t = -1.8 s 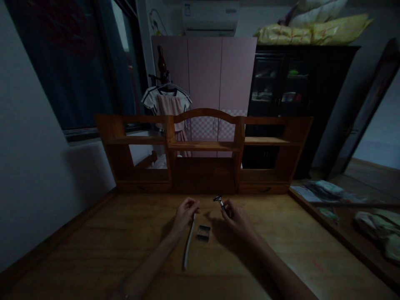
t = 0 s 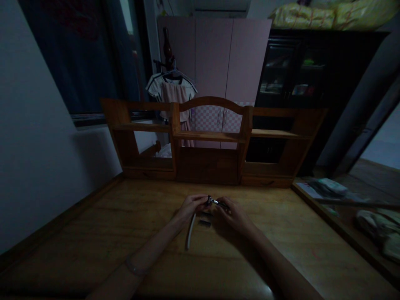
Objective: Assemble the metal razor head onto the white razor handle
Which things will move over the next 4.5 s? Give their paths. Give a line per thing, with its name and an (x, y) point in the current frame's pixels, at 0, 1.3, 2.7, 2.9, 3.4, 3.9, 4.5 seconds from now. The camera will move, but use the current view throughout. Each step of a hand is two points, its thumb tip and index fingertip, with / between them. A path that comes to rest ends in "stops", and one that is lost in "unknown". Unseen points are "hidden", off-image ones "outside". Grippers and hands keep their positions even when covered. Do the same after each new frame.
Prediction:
silver and black razor handle: (219, 203) (218, 205) (220, 205) (221, 205) (235, 196) (241, 194) (243, 194)
dark razor blade cartridge: (209, 200) (211, 201) (213, 201) (212, 200) (209, 202) (208, 218) (207, 219)
left hand: (208, 199)/(210, 197) (209, 198)/(213, 199) (211, 201)/(215, 202) (211, 200)/(213, 200) (208, 202)/(207, 201) (211, 217)/(210, 216) (209, 216)/(209, 214)
right hand: (219, 208)/(216, 205) (219, 204)/(221, 216) (218, 203)/(223, 215) (219, 203)/(224, 214) (235, 190)/(235, 202) (242, 190)/(238, 199) (244, 189)/(238, 199)

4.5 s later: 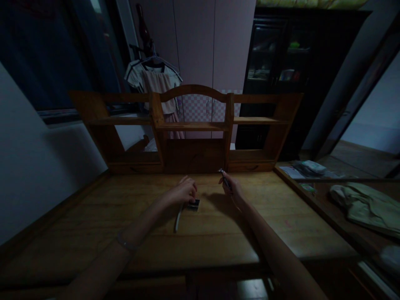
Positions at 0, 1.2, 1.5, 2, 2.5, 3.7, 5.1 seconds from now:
silver and black razor handle: (226, 179) (223, 181) (223, 181) (221, 180) (215, 178) (213, 182) (212, 182)
white toothbrush: (179, 213) (179, 213) (179, 209) (177, 174) (184, 178) stops
left hand: (195, 201)/(195, 199) (182, 205)/(178, 205) (183, 203)/(180, 206) (179, 174)/(181, 178) (188, 182)/(190, 178) stops
right hand: (226, 174)/(221, 184) (223, 175)/(220, 186) (222, 176)/(220, 186) (218, 180)/(221, 181) (216, 178)/(214, 182) (212, 183)/(209, 186) (213, 182)/(208, 187)

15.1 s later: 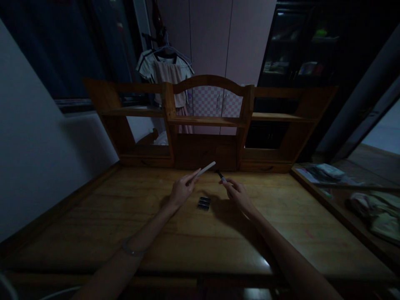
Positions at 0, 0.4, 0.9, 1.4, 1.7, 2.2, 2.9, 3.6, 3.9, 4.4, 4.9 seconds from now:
right hand: (226, 182)/(221, 184) (227, 181)/(221, 185) (227, 180)/(224, 187) (229, 180)/(224, 191) (231, 180)/(225, 190) (230, 179)/(224, 190) (230, 180)/(225, 190) (229, 179)/(223, 190) (229, 180)/(224, 192) (228, 180)/(226, 193) (229, 180)/(227, 191)

